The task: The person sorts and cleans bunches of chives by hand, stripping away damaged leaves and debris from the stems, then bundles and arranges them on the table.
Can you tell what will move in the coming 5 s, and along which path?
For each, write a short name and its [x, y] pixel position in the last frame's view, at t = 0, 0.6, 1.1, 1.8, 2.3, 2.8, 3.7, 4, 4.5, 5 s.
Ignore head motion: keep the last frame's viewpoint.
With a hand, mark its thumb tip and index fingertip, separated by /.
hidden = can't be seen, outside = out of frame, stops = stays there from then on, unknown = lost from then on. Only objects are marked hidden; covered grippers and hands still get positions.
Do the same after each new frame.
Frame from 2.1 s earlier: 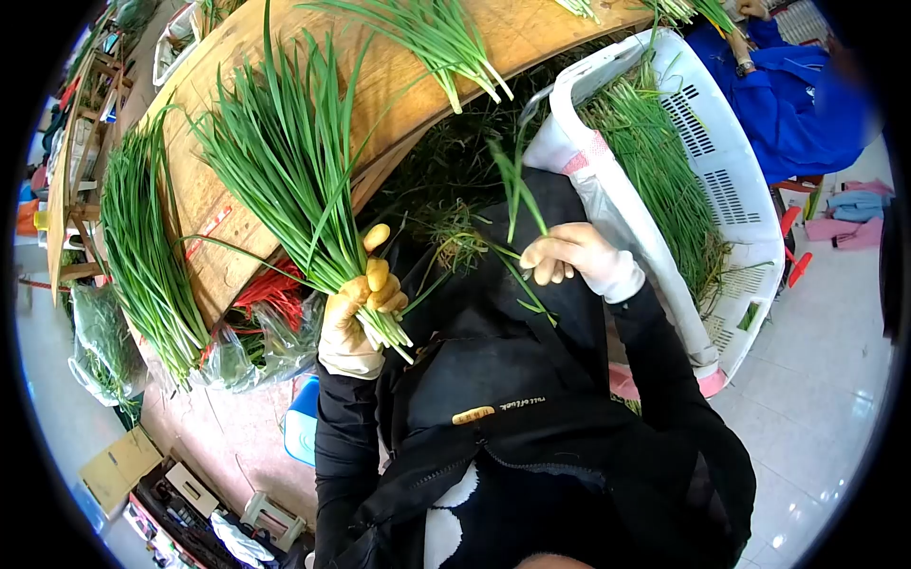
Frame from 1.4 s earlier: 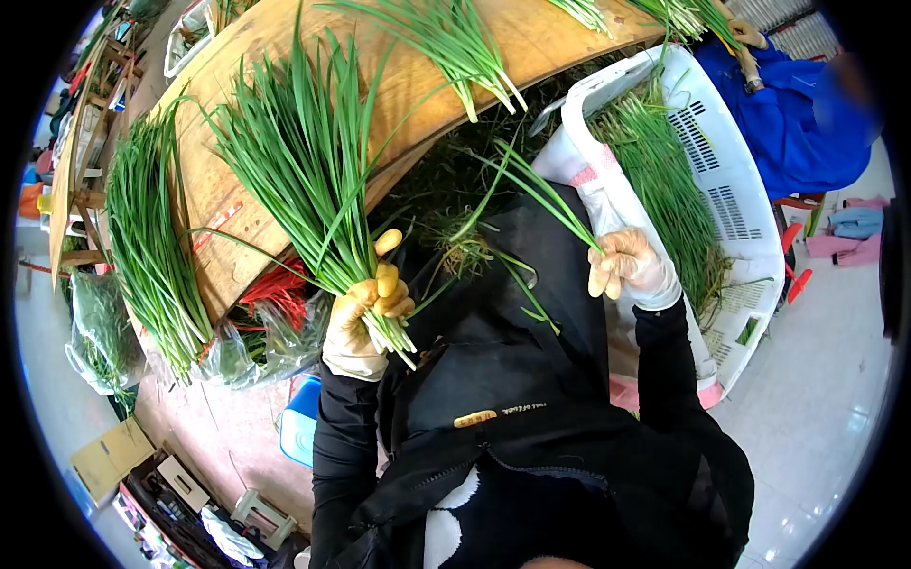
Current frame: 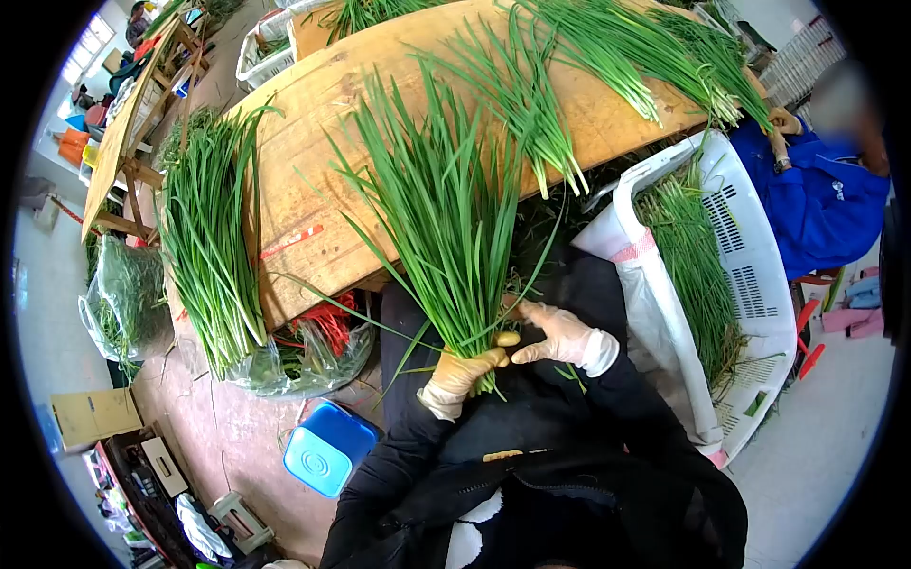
large bunch of chives: [453, 242] [470, 256] [477, 275] [211, 41] outside [272, 38] [418, 146] [427, 168] [427, 210] [447, 199]
left hand: [501, 355]/[504, 327] [510, 370]/[510, 344] [514, 392]/[518, 373] [500, 246]/[490, 169] [442, 70]/[415, 37] [358, 50]/[355, 33] [315, 16]/[291, 21] [403, 290]/[424, 282] [452, 307]/[476, 293] [477, 310]/[472, 288]
right hand: [516, 361]/[509, 305] [527, 353]/[484, 338] [528, 330]/[480, 316] [400, 211]/[382, 104] [378, 169]/[371, 94] [376, 196]/[380, 128] [430, 242]/[407, 251] [432, 281]/[422, 286] [501, 398]/[507, 388] [492, 260]/[503, 257]

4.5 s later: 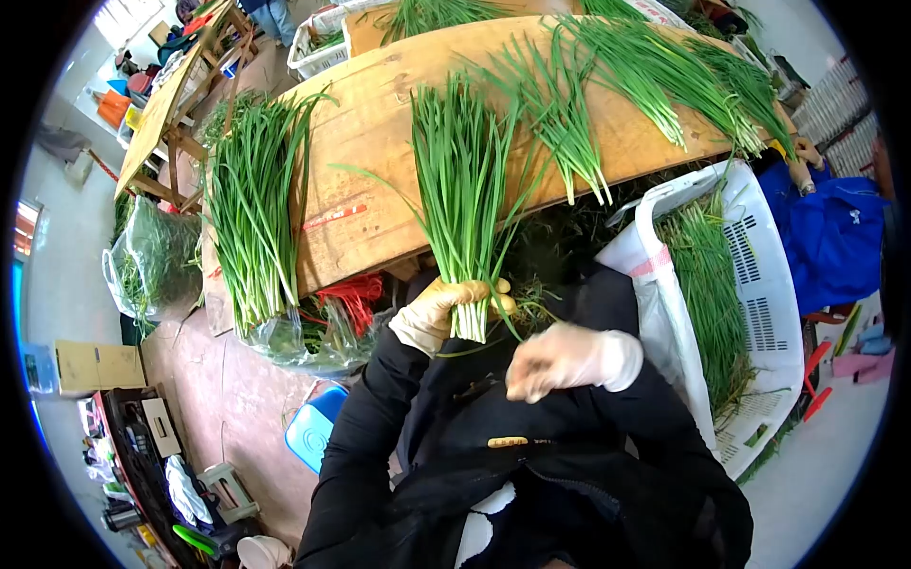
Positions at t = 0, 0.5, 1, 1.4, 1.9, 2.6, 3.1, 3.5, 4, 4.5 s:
large bunch of chives: [465, 199] [483, 193] [483, 182] [479, 194] [477, 207] [476, 205] [477, 218] [447, 272] stops
single chive stalk: hidden hidden hidden hidden [499, 231] [522, 233] [632, 334] hidden hidden hidden
left hand: [478, 287]/[501, 281] [499, 297]/[497, 277] [521, 293]/[496, 265] [512, 286]/[503, 261] [455, 263]/[507, 268] [475, 267]/[504, 274] [485, 314]/[504, 290] [440, 380]/[444, 380] stops
right hand: [512, 376]/[519, 371] [518, 252]/[528, 253] [476, 279]/[491, 240] [481, 252]/[493, 250] [491, 247]/[486, 226] [491, 267]/[504, 267] [603, 362]/[589, 373] [605, 253]/[596, 246] [487, 108]/[505, 99] [525, 154]/[511, 138]

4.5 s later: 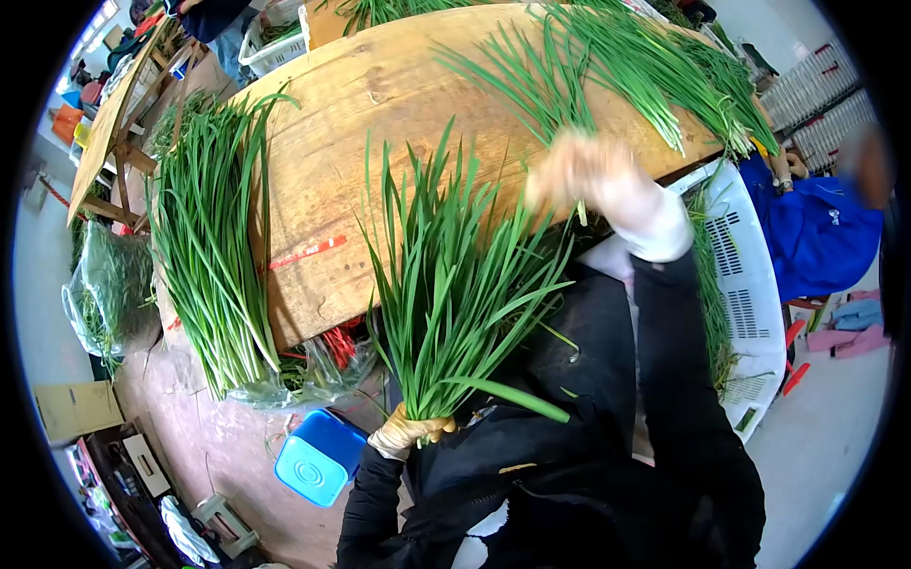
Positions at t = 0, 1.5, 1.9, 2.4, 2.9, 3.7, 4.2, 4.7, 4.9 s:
large bunch of chives: [444, 299] [437, 301] [438, 302] [442, 295] [451, 359] [478, 380] [476, 282] [512, 312] [309, 329]
left hand: [445, 421]/[447, 416] [445, 422]/[446, 415] [445, 420]/[447, 414] [452, 420]/[451, 414] [344, 393]/[354, 362] [368, 403]/[386, 376] [519, 389]/[528, 372] [524, 475]/[545, 426] [398, 478]/[410, 412]
right hand: [557, 184]/[543, 164] [465, 274]/[464, 212] [454, 233]/[467, 229] [592, 312]/[579, 291] [651, 259]/[641, 257] [526, 426]/[538, 405] [631, 354]/[612, 348] [590, 337]/[427, 256] [258, 275]/[245, 225]

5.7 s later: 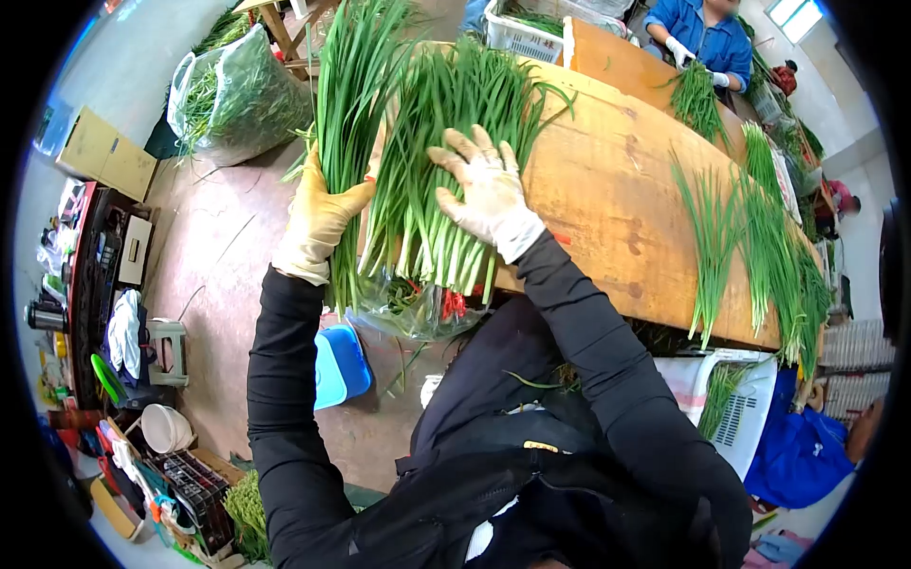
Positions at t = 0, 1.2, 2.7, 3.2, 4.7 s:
large bunch of chives: [346, 135] [428, 144] hidden hidden hidden
small sparse bunch of chives: [712, 256] [712, 256] [718, 285] [725, 297] [674, 284]
left hand: [370, 180]/[348, 145] [466, 155]/[430, 114] [698, 327]/[684, 319] [719, 354]/[712, 360] [664, 315]/[662, 313]
right hand: [440, 193]/[436, 151] [455, 195]/[473, 143] [719, 356]/[699, 364] [704, 379]/[688, 384] [668, 366]/[660, 370]

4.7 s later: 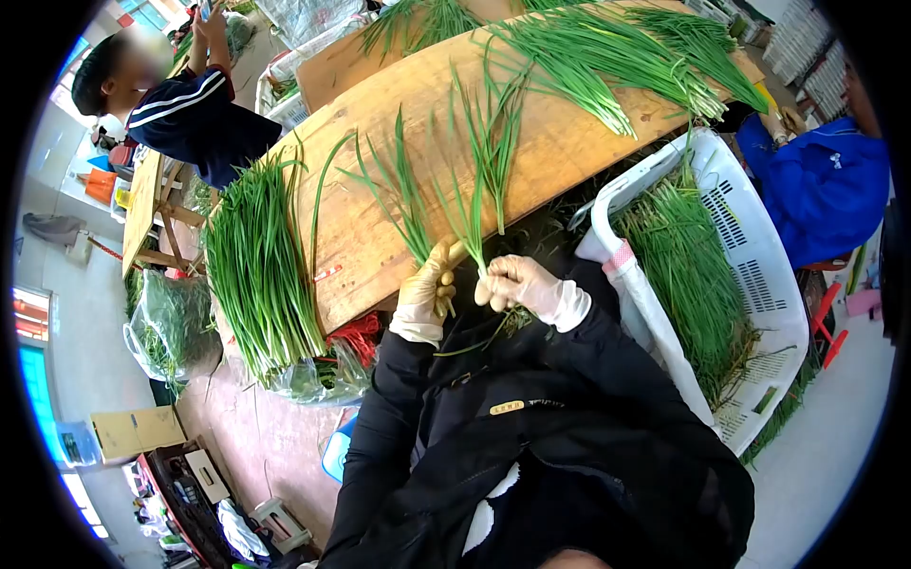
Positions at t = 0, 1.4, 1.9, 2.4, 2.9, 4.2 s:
small sparse bunch of chives: [448, 206] [390, 215] [438, 205] [416, 223] [332, 180] [428, 75]
left hand: [438, 250]/[452, 243] [425, 247]/[433, 238] [466, 252]/[473, 243] [456, 256]/[463, 249] [324, 227]/[323, 225] [405, 212]/[375, 180]
right hand: [487, 283]/[485, 293] [511, 312]/[541, 322] [487, 281]/[486, 297] [504, 297]/[518, 308] [526, 325]/[529, 348] [307, 188]/[293, 175]

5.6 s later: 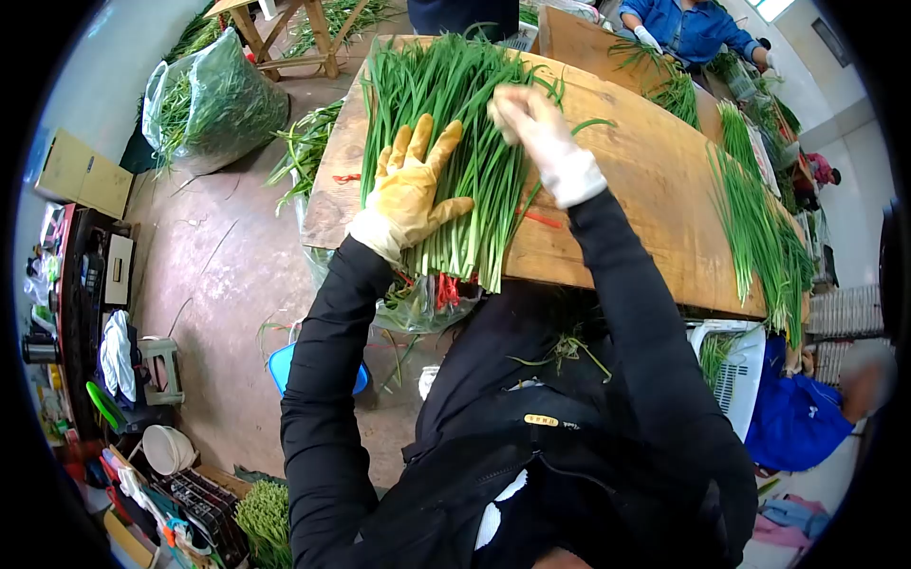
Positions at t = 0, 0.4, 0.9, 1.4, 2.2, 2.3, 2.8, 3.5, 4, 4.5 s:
medium bunch of chives: [739, 228] [739, 228] [739, 228] [739, 228] [739, 228] [739, 228] [739, 228] [739, 228] [736, 225] [674, 248]
left hand: [464, 201]/[457, 126] [473, 200]/[480, 122] [468, 200]/[473, 124] [475, 210]/[478, 123] [474, 238]/[491, 150] [480, 245]/[494, 151] [490, 277]/[506, 169] [481, 292]/[510, 201] [600, 291]/[618, 242] [688, 318]/[683, 312]
right hand: [492, 103]/[499, 104] [464, 229]/[481, 250] [509, 376]/[481, 351] [495, 359]/[479, 348] [483, 244]/[497, 272] [486, 241]/[506, 276] [479, 220]/[499, 221] [592, 342]/[585, 327] [732, 267]/[743, 266] [677, 316]/[678, 302]

